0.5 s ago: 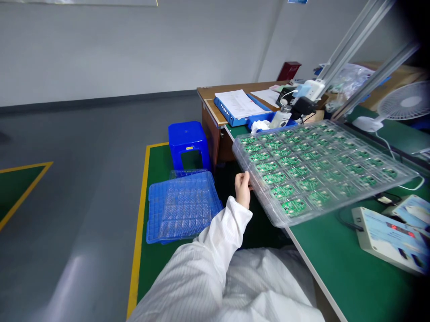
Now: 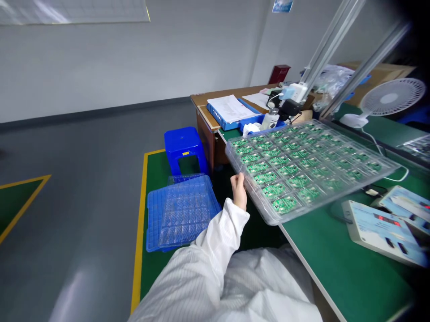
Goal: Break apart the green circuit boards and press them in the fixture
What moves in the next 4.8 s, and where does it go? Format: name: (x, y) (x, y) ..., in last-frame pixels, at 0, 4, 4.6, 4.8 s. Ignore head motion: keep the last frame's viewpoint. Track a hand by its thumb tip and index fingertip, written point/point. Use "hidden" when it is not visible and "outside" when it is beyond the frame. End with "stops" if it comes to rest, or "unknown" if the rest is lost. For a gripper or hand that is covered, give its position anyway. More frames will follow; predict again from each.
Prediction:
clear plastic tray of circuit boards: (306, 166) (357, 169) stops
small stack of green circuit boards: hidden (266, 177) (288, 169) outside
left hand: (241, 172)/(241, 178) (268, 175)/(263, 175) (300, 176)/(285, 169) outside/(421, 288)

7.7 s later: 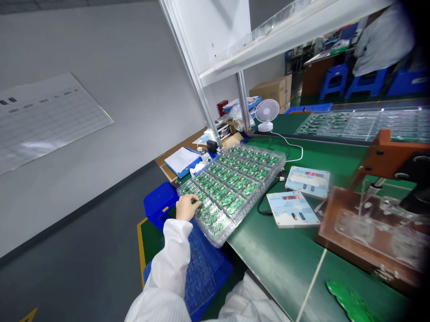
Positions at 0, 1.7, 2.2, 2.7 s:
small stack of green circuit boards: hidden (187, 189) (187, 191) (308, 268)
left hand: (199, 202)/(198, 200) (190, 189)/(187, 190) (190, 190)/(188, 192) (292, 259)/(293, 255)

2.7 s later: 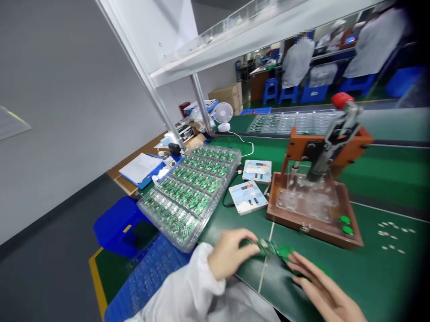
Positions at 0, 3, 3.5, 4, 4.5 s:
green circuit board: hidden hidden (314, 268) (290, 254) (282, 208)
green circuit board: hidden hidden hidden (348, 264) (331, 209)
left hand: (250, 242)/(251, 238) (228, 216)/(226, 217) (310, 280)/(311, 272) (295, 257)/(303, 243) (279, 204)/(278, 201)

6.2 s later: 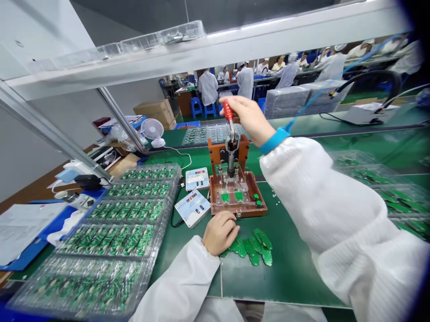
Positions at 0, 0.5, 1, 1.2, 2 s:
red-handled press lever: (228, 111) (237, 166) stops
left hand: (237, 226)/(235, 231) (237, 226)/(234, 230) (232, 220)/(228, 222) (206, 201)/(206, 188) (200, 211)/(198, 183)
right hand: (225, 96)/(220, 107) (241, 175)/(230, 165) (241, 181)/(234, 169) (241, 183)/(236, 170) (242, 183)/(237, 169)

